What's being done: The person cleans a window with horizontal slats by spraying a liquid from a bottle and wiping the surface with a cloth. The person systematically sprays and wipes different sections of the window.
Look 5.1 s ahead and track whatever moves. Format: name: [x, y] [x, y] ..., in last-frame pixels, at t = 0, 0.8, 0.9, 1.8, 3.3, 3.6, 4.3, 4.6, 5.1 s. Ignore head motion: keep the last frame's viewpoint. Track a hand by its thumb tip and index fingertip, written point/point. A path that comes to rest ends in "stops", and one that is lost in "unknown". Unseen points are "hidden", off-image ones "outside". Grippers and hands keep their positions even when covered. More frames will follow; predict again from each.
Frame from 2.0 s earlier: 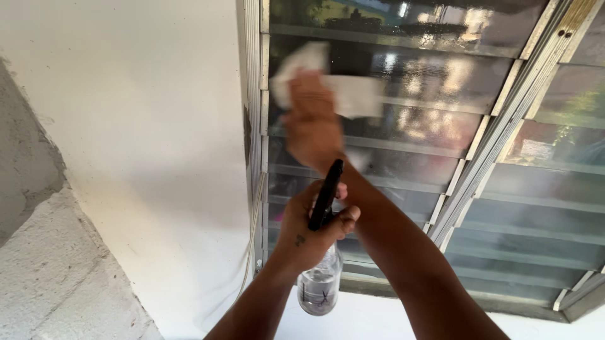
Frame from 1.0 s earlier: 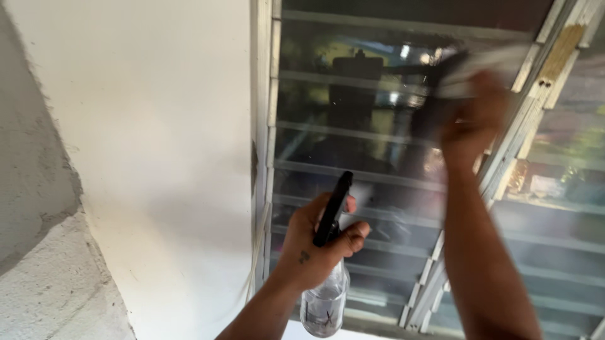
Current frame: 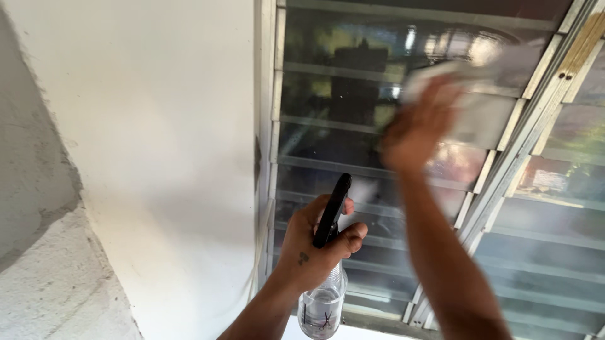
clear spray bottle with black trigger: [324, 268] [324, 277] [319, 280] [306, 298] [289, 326] [288, 335] [290, 339] [301, 334] [316, 325]
white wiping cloth: [449, 94] [387, 138] [333, 147] [344, 187] [358, 247] [407, 259] [386, 270] [359, 315] [353, 293]
left hand: [357, 237]/[351, 210] [351, 249]/[347, 224] [348, 251]/[343, 227] [334, 274]/[330, 254] [321, 301]/[314, 289] [319, 309]/[312, 295] [321, 317]/[317, 303] [334, 316]/[332, 294] [346, 304]/[347, 291]
right hand: [406, 108]/[428, 82] [354, 148]/[373, 123] [312, 163]/[328, 133] [329, 205]/[335, 181] [345, 254]/[340, 237] [386, 255]/[405, 246] [381, 273]/[376, 270] [363, 305]/[355, 300] [356, 270]/[352, 265]

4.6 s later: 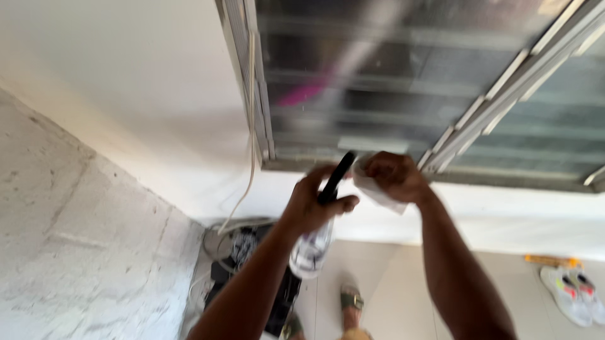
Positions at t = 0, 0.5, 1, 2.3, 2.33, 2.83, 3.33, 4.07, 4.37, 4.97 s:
clear spray bottle with black trigger: [317, 222] [331, 206] [313, 221] [291, 224] [290, 224] [333, 222] [402, 225] [472, 212] [489, 209] [486, 210]
white wiping cloth: [376, 184] [373, 165] [443, 141] [277, 144] [275, 145] [369, 150] [487, 167] [533, 148] [529, 151] [523, 145]
left hand: [356, 200]/[349, 173] [367, 182]/[364, 163] [343, 199]/[338, 180] [317, 200]/[309, 183] [317, 200]/[309, 182] [361, 203]/[353, 184] [430, 207]/[420, 188] [504, 199]/[490, 180] [524, 195]/[508, 178] [519, 197]/[505, 178]
right hand: [380, 173]/[371, 169] [377, 138]/[372, 132] [444, 137]/[451, 137] [285, 146]/[281, 142] [281, 146]/[278, 143] [367, 149]/[366, 148] [482, 166]/[487, 162] [530, 153]/[537, 142] [536, 149]/[528, 144] [516, 152]/[524, 141]

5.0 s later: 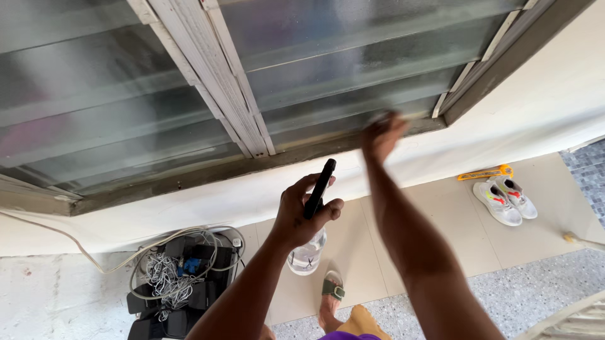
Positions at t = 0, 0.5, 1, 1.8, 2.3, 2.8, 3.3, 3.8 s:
clear spray bottle with black trigger: [309, 227] [268, 230] [233, 225] [287, 208] [295, 204] [282, 199] [283, 197] [278, 197]
white wiping cloth: [385, 119] [397, 102] [388, 110] [463, 97] [489, 74] [360, 91] [308, 100] [419, 76]
left hand: [338, 205]/[331, 180] [300, 210]/[302, 189] [270, 213]/[278, 191] [327, 192]/[329, 172] [331, 188]/[336, 165] [324, 183]/[326, 160] [318, 181]/[333, 145] [317, 179]/[319, 155]
right hand: [379, 128]/[386, 114] [397, 110]/[401, 105] [379, 121]/[382, 112] [449, 105]/[444, 105] [477, 84]/[490, 73] [359, 115]/[367, 95] [312, 118]/[318, 105] [402, 98]/[409, 83]

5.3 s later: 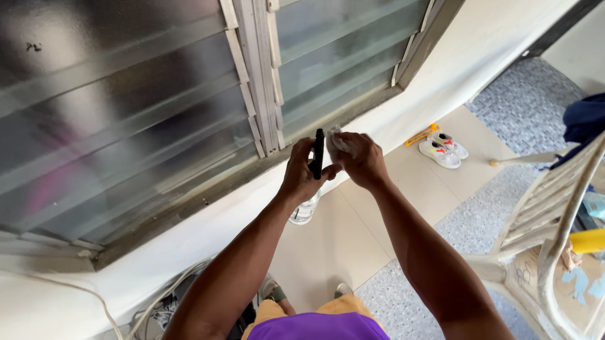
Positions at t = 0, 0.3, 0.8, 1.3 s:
clear spray bottle with black trigger: [309, 183] [333, 185] [353, 207] [350, 214]
white wiping cloth: [337, 143] [353, 160] [386, 196] [386, 201]
left hand: [340, 167]/[324, 146] [355, 168]/[342, 144] [374, 209]/[372, 178] [372, 217]/[372, 185]
right hand: [341, 154]/[341, 135] [362, 165]/[347, 150] [403, 232]/[403, 159] [401, 247]/[408, 167]

